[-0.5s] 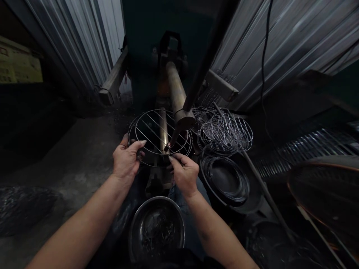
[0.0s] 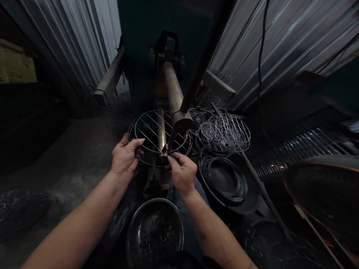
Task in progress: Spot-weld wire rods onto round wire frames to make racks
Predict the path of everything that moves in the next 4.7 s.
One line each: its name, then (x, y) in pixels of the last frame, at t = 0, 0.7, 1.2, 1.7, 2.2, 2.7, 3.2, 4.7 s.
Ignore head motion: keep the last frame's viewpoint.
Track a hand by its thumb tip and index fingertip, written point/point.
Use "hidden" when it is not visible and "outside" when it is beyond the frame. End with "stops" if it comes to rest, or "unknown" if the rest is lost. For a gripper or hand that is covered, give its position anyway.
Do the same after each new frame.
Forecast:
round wire rack: (159, 137) (163, 137) (162, 138) (162, 136) (163, 137) (161, 141) (156, 146) (159, 145)
left hand: (145, 139)/(135, 136) (145, 136)/(134, 133) (146, 136)/(134, 133) (143, 127)/(136, 125) (144, 128)/(136, 125) (141, 137)/(134, 136) (140, 150)/(129, 150) (145, 151)/(132, 151)
right hand: (170, 156)/(168, 155) (170, 156)/(167, 155) (167, 157)/(166, 156) (171, 180)/(169, 172) (170, 159)/(166, 157) (177, 172)/(176, 162) (151, 246)/(151, 236) (210, 226)/(205, 223)

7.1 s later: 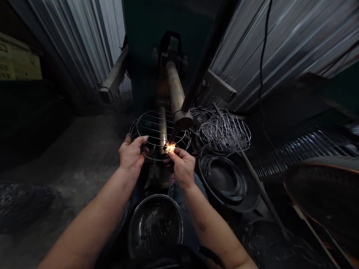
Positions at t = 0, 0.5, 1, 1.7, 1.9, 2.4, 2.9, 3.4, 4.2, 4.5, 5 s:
round wire rack: (160, 135) (163, 135) (162, 135) (160, 136) (159, 137) (158, 135) (160, 134) (161, 137) (162, 138) (159, 138) (153, 142)
left hand: (148, 137)/(136, 136) (144, 131)/(134, 127) (143, 133)/(134, 132) (141, 135)/(130, 133) (144, 140)/(134, 138) (146, 141)/(134, 139) (147, 138)/(137, 136) (146, 136)/(136, 136) (142, 126)/(134, 125) (140, 132)/(132, 130) (133, 138)/(125, 135)
right hand: (168, 150)/(168, 151) (157, 225)/(150, 219) (159, 227)/(152, 227) (186, 197)/(183, 197) (175, 169)/(170, 171) (168, 157)/(167, 156) (168, 154)/(167, 155) (168, 156)/(167, 155) (175, 165)/(173, 158) (165, 206)/(161, 201) (166, 230)/(160, 233)

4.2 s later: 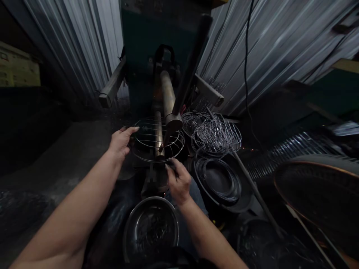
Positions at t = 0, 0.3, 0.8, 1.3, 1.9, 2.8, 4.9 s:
round wire rack: (158, 140) (156, 140) (149, 144) (148, 145) (151, 141) (152, 138) (156, 139)
left hand: (139, 129)/(132, 129) (137, 135)/(130, 133) (131, 140)/(122, 138) (133, 147)/(122, 147) (139, 147)/(128, 144) (139, 140)/(130, 140) (137, 137)/(128, 136)
right hand: (171, 166)/(168, 159) (162, 206)/(157, 202) (162, 231)/(157, 235) (187, 192)/(183, 190) (165, 160)/(163, 161) (164, 153)/(163, 154) (157, 226)/(152, 223)

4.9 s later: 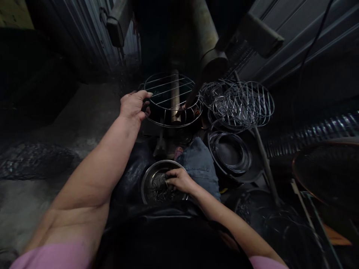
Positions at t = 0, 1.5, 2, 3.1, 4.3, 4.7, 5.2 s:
left hand: (150, 94)/(140, 93) (153, 104)/(143, 105) (153, 104)/(142, 106) (157, 97)/(145, 97) (153, 89)/(141, 87) (152, 87)/(143, 83) (155, 103)/(144, 102)
right hand: (167, 182)/(163, 179) (198, 198)/(191, 200) (202, 161)/(200, 159) (181, 121)/(180, 121) (189, 118)/(187, 119) (181, 136)/(183, 137) (176, 124)/(173, 124)

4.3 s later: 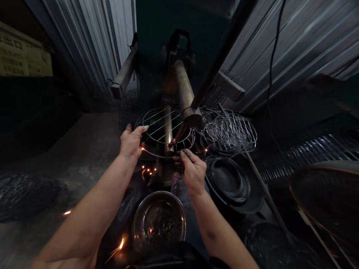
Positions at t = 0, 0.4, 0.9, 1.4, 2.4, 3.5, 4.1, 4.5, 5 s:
left hand: (148, 126)/(138, 123) (148, 124)/(140, 120) (149, 139)/(140, 138) (154, 135)/(144, 133) (154, 129)/(143, 128) (151, 130)/(139, 128) (155, 137)/(142, 136) (155, 136)/(142, 134) (156, 135)/(143, 134)
right hand: (180, 152)/(179, 151) (174, 169)/(176, 168) (169, 157)/(166, 156) (174, 154)/(172, 152) (174, 149)/(171, 150) (194, 186)/(187, 181) (180, 162)/(176, 160) (176, 155)/(172, 152) (176, 152)/(174, 152)

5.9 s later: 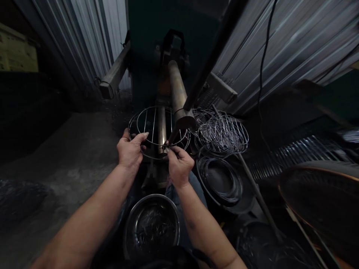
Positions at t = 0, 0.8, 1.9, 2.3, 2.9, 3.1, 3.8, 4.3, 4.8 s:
round wire rack: (159, 132) (161, 134) (157, 137) (158, 138) (156, 139) (148, 147) (148, 144) (147, 144) (146, 147)
left hand: (148, 133)/(137, 130) (149, 133)/(136, 132) (142, 133)/(129, 133) (141, 134)/(129, 132) (135, 137)/(126, 135) (131, 155)/(120, 154) (127, 144)/(122, 142) (126, 147)/(124, 144) (126, 149)/(118, 148)
right hand: (169, 149)/(166, 149) (178, 156)/(179, 150) (173, 155)/(167, 150) (172, 155)/(167, 151) (161, 203)/(153, 199) (155, 233)/(146, 227) (158, 225)/(161, 223) (203, 249)/(197, 252) (199, 211)/(199, 204)

